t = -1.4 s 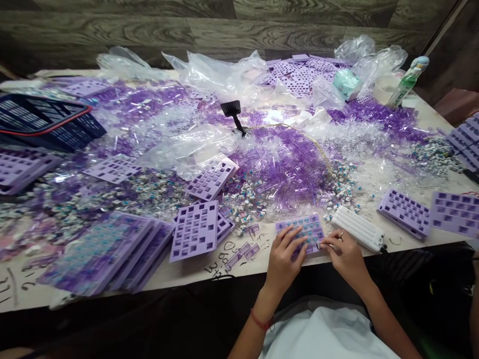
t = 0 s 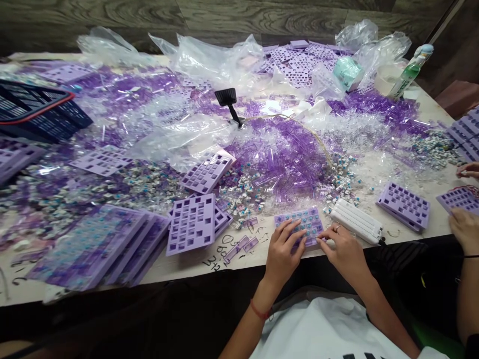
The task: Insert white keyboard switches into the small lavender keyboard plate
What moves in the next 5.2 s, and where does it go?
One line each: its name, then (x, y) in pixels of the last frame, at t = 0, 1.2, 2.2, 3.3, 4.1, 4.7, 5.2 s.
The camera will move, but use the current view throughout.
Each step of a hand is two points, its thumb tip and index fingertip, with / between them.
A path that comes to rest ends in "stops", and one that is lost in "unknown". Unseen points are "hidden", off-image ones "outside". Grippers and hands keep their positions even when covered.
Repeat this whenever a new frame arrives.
left hand: (303, 238)/(307, 232) (299, 239)/(305, 233) (299, 239)/(305, 233) (301, 240)/(305, 227) (311, 240)/(314, 237) stops
right hand: (321, 237)/(319, 239) (303, 204)/(296, 201) (317, 193)/(316, 174) (311, 206)/(311, 205) (323, 239)/(317, 238) stops

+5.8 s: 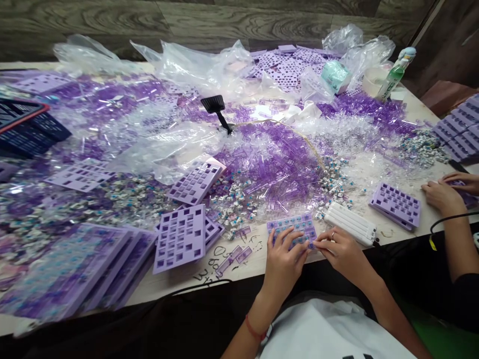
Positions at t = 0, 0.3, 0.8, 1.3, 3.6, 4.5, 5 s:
small lavender keyboard plate filled with switches: (293, 234) (293, 234) (293, 234) (293, 234) outside (7, 288) (9, 286)
left hand: (305, 248)/(309, 246) (306, 248)/(308, 247) (306, 253)/(311, 243) (306, 259)/(313, 243) outside (71, 296)/outside (243, 260)/(238, 246)
right hand: (319, 245)/(312, 246) (321, 243)/(314, 247) (315, 244)/(312, 249) (319, 260)/(307, 250) (318, 271)/(309, 284) (316, 268)/(312, 285) (308, 273)/(308, 289)

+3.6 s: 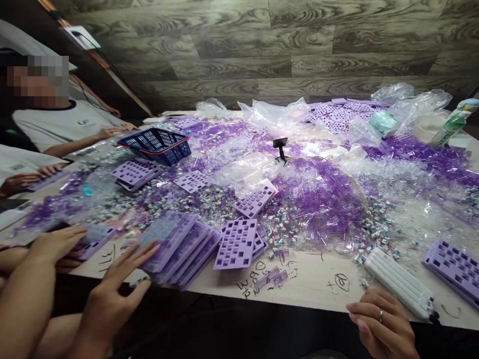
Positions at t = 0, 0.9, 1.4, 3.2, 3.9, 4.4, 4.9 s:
small lavender keyboard plate with empty sockets: (237, 243) (237, 243) (237, 243) (237, 243) (241, 239) (279, 252) (334, 277)
left hand: (150, 266)/(159, 244) (181, 261)/(116, 237) (287, 276)/(286, 261) (280, 223)/(279, 219) (257, 237)/(228, 227) (283, 273)/(266, 238) (322, 306)/(334, 267)
right hand: (364, 315)/(353, 327) (360, 312)/(355, 329) (350, 315)/(348, 333) unknown

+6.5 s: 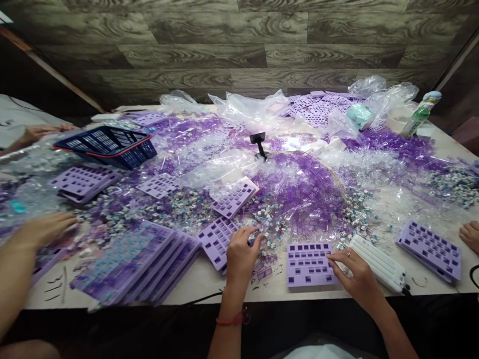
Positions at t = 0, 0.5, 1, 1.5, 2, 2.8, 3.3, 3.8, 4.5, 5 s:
white keyboard switch with blue stem: (258, 232) (263, 231) (286, 248) (294, 253) (296, 248) (298, 248) hidden hidden (300, 247) (301, 246)
left hand: (259, 233)/(259, 229) (262, 233)/(261, 227) (282, 251)/(284, 247) (291, 258)/(296, 247) (293, 255)/(295, 243) (293, 257)/(297, 246) (294, 258)/(300, 249) (294, 258)/(300, 249) (298, 253)/(300, 242) (298, 249)/(301, 245)
right hand: (334, 263)/(327, 260) (332, 264)/(325, 261) (325, 262)/(319, 261) (302, 253)/(293, 251) (303, 249)/(297, 248) (305, 250)/(299, 248) (305, 249)/(298, 249) (305, 249)/(299, 249) (328, 256)/(327, 253) (332, 256)/(331, 255)

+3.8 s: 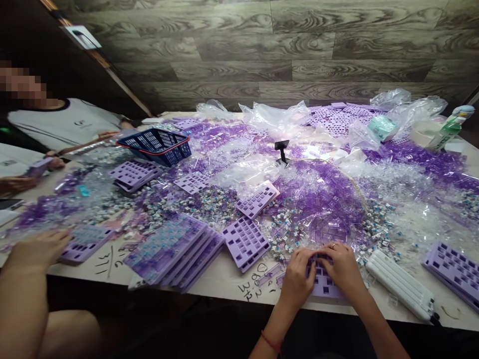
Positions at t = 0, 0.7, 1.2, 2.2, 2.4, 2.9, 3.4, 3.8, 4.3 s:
left hand: (312, 263)/(319, 255) (316, 258)/(319, 248) (316, 254)/(319, 251) (284, 232)/(283, 223) (286, 231)/(285, 222) (285, 227)/(282, 222) (286, 227)/(283, 223) (282, 232)/(283, 227) (295, 235)/(294, 233)
right hand: (323, 255)/(316, 254) (348, 266)/(347, 263) (352, 266)/(350, 265) (354, 270)/(351, 268) (353, 270)/(351, 268) (355, 271)/(352, 269) (355, 270)/(353, 269) (353, 272)/(350, 269) (352, 271)/(348, 269)

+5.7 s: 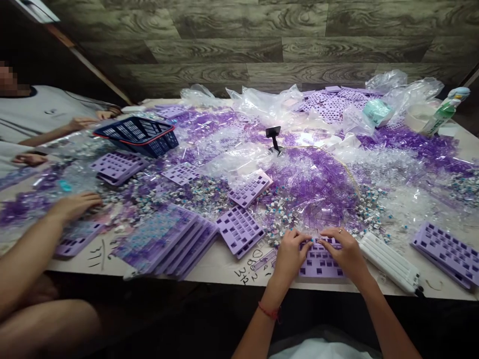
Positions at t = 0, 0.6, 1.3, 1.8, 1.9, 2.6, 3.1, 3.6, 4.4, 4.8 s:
left hand: (310, 241)/(313, 239) (311, 242)/(313, 240) (311, 242)/(313, 237) (311, 241)/(313, 237) (310, 242)/(313, 238) (307, 242)/(315, 236) (301, 239)/(309, 245) (303, 239)/(313, 239) (290, 222)/(290, 216) (291, 221)/(291, 215)
right hand: (321, 240)/(320, 236) (323, 245)/(321, 242) (317, 239)/(312, 233) (315, 240)/(309, 235) (315, 241)/(309, 237) (316, 240)/(310, 243) (312, 237)/(309, 245) (309, 240)/(306, 248) (327, 259)/(318, 253) (328, 259)/(321, 255)

